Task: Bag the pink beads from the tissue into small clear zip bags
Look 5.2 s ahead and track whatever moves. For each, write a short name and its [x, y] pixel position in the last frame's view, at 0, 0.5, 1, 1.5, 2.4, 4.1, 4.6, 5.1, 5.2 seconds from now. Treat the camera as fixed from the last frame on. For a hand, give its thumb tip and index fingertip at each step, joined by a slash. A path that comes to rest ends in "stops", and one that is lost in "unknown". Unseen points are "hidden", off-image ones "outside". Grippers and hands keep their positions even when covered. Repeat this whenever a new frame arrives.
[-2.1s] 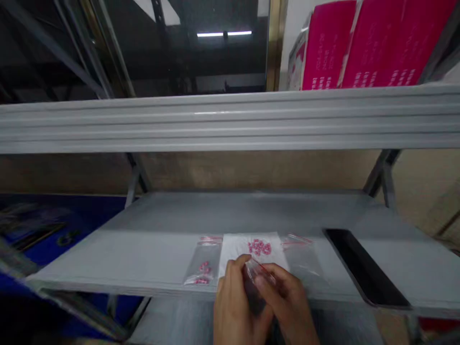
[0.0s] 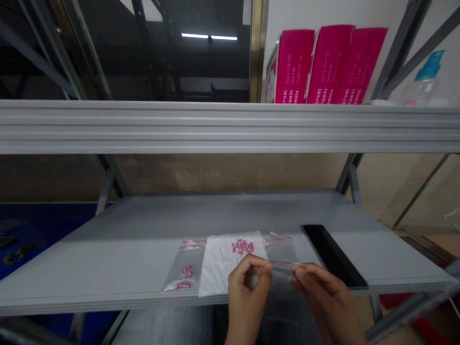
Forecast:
small clear zip bag: [282, 282] [290, 256] [282, 257] stops
small clear zip bag: [185, 265] [185, 265] [185, 265] [183, 264] [224, 296] [230, 309] [230, 314] [230, 320] [227, 319]
left hand: [270, 263]/[272, 274] [274, 275]/[279, 262] [253, 275]/[256, 259] [179, 282]/[184, 277] [204, 294]/[210, 300] [237, 303]/[228, 334] unknown
right hand: [295, 269]/[290, 269] [298, 233]/[292, 235] [299, 236]/[294, 231] [197, 302]/[174, 284] [243, 286]/[249, 308] [231, 320]/[241, 331] [230, 305]/[243, 327] [241, 311]/[252, 327] [242, 308]/[255, 324]

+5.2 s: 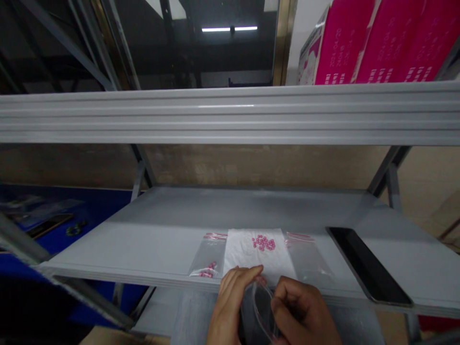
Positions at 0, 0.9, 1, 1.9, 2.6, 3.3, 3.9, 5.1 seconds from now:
small clear zip bag: [257, 310] [267, 318] [268, 313] [232, 257] [239, 243] [244, 239] [259, 282] [290, 305]
left hand: [282, 339]/[265, 272] [265, 306]/[280, 287] [269, 333]/[283, 286] [244, 263]/[241, 240] [243, 251]/[249, 234] [244, 247]/[250, 233] [267, 287]/[259, 252] [285, 293]/[288, 300]
right hand: [268, 302]/[281, 320] [279, 288]/[267, 300] [278, 286]/[267, 298] [286, 260]/[275, 268] [261, 258]/[250, 255] [260, 257]/[250, 253] [262, 274]/[264, 266] [287, 292]/[289, 304]

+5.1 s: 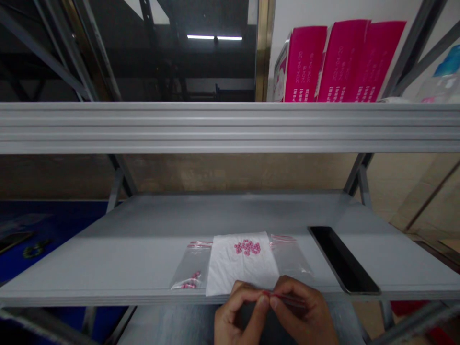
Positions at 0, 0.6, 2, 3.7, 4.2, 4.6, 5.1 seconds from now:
small clear zip bag: [272, 309] [289, 295] [288, 257] stops
small clear zip bag: [192, 265] [192, 265] [194, 265] [233, 304] [230, 303] [228, 302] [225, 302]
left hand: [266, 298]/[269, 304] [277, 278]/[281, 285] [193, 276]/[191, 268] unknown
right hand: [269, 297]/[271, 308] [293, 280]/[295, 289] [208, 286]/[190, 275] outside/[240, 329] unknown

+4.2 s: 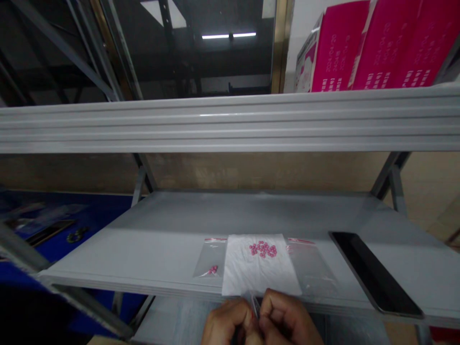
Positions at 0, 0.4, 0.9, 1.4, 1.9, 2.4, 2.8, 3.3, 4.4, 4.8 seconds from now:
small clear zip bag: [255, 311] [254, 311] [253, 311] [250, 313] [237, 251] [240, 250] [243, 247] [244, 247] [271, 297] [279, 311]

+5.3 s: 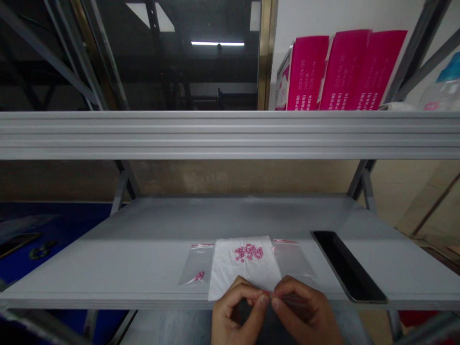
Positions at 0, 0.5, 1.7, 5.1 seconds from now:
small clear zip bag: [272, 310] [292, 297] [294, 265] [294, 265]
small clear zip bag: [197, 265] [197, 265] [197, 265] [235, 311]
left hand: [263, 295]/[266, 308] [280, 277]/[284, 288] [238, 249]/[241, 246] [246, 340]/[243, 291]
right hand: [271, 299]/[274, 309] [300, 285]/[299, 293] [314, 250]/[302, 239] [249, 308]/[255, 320]

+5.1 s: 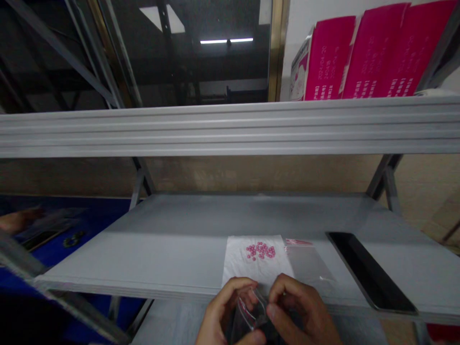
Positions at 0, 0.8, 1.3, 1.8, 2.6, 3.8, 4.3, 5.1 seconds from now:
small clear zip bag: [250, 309] [222, 264] [233, 248] [237, 248] [241, 245] [266, 303] [270, 310] [284, 311]
left hand: [262, 339]/[257, 288] [235, 269]/[233, 249] [237, 259]/[244, 241] [240, 261]/[247, 240] [240, 256]/[248, 238] [262, 284]/[262, 301] [266, 295]/[268, 311] [269, 292]/[272, 308]
right hand: [264, 306]/[270, 319] [263, 276]/[257, 284] [256, 269]/[246, 268] [255, 269]/[246, 267] [255, 269]/[245, 267] [273, 295]/[271, 310] [264, 299]/[270, 311] [294, 302]/[292, 310]

